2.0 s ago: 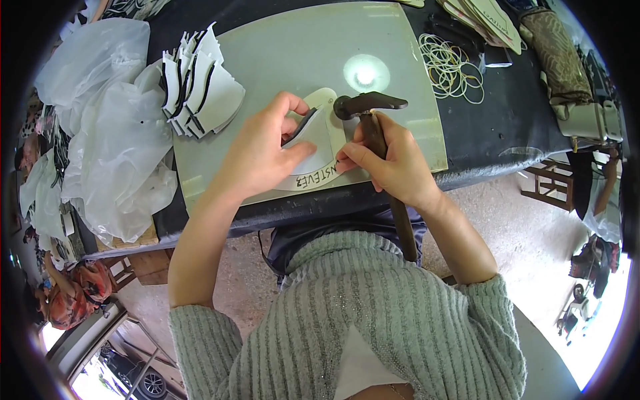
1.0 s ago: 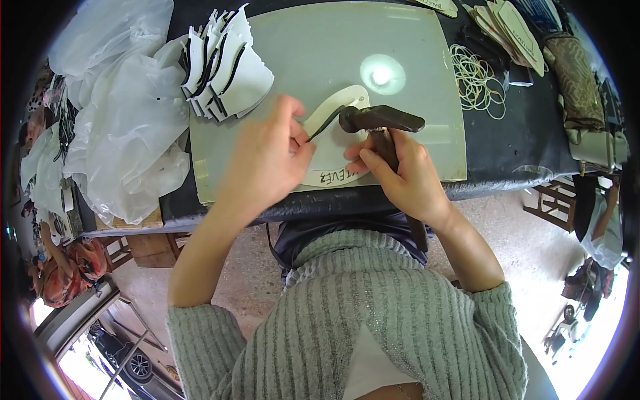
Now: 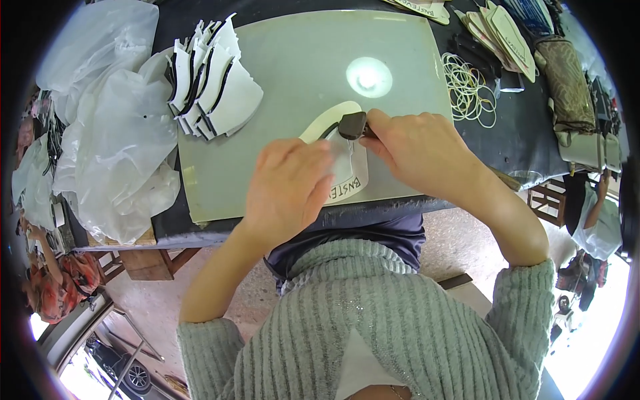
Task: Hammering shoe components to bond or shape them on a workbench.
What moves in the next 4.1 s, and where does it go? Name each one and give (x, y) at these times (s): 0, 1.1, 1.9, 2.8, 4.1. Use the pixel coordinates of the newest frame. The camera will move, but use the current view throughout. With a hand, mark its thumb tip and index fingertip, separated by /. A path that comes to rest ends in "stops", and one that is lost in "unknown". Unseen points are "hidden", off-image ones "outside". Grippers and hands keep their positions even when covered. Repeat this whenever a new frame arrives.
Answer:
dark cobbler's hammer: (355, 126) (372, 133) (373, 129) (373, 125) (374, 118)
left hand: (325, 184)/(329, 157) (334, 148)/(336, 128) (338, 148)/(339, 128) (336, 151)/(335, 135) (336, 160)/(334, 143)
right hand: (368, 143)/(385, 133) (379, 144)/(402, 138) (379, 144)/(402, 139) (376, 136)/(400, 129) (372, 137)/(399, 132)

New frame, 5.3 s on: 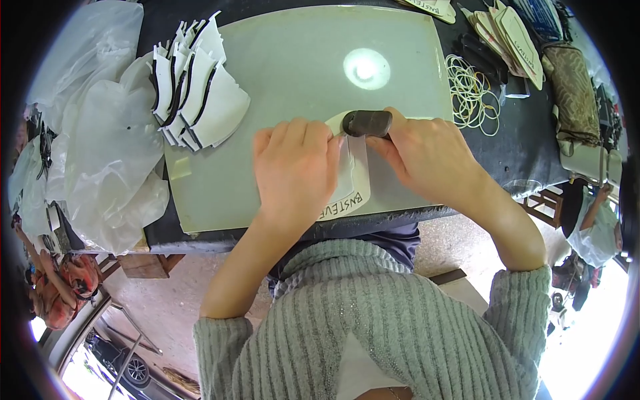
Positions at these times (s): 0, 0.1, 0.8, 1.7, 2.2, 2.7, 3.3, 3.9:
dark cobbler's hammer: (368, 124) (367, 125) (369, 138) (366, 137) (362, 139) (367, 135) (370, 133) (375, 147)
left hand: (332, 140)/(325, 144) (332, 140)/(322, 144) (324, 172)/(330, 154) (321, 174)/(329, 159) (323, 177)/(329, 159) (322, 176)/(329, 157) (328, 152)/(322, 150) (322, 177)/(322, 157)
right hand: (371, 144)/(400, 138) (371, 143)/(398, 139) (372, 149)/(401, 140) (370, 150)/(395, 140) (363, 157)/(384, 142) (363, 157)/(391, 150) (371, 150)/(401, 148) (376, 166)/(400, 161)

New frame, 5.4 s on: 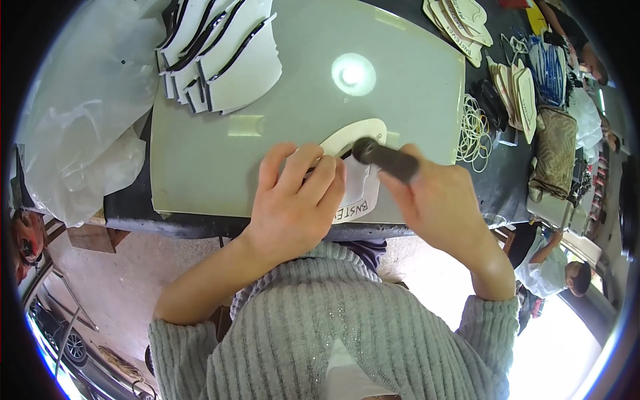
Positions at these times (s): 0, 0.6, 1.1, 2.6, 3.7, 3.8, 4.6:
dark cobbler's hammer: (386, 160) (403, 150) (392, 157) (394, 156) (396, 171) (401, 171) (388, 179)
left hand: (331, 185)/(334, 168) (322, 192)/(333, 171) (333, 159)/(330, 156) (336, 164)/(346, 153) (327, 190)/(346, 168) (327, 189)/(346, 168) (325, 185)/(336, 167)
right hand: (383, 174)/(406, 169) (398, 167)/(419, 164) (389, 175)/(412, 176) (390, 171)/(405, 175) (389, 190)/(407, 190) (391, 189)/(406, 188) (383, 195)/(402, 196)

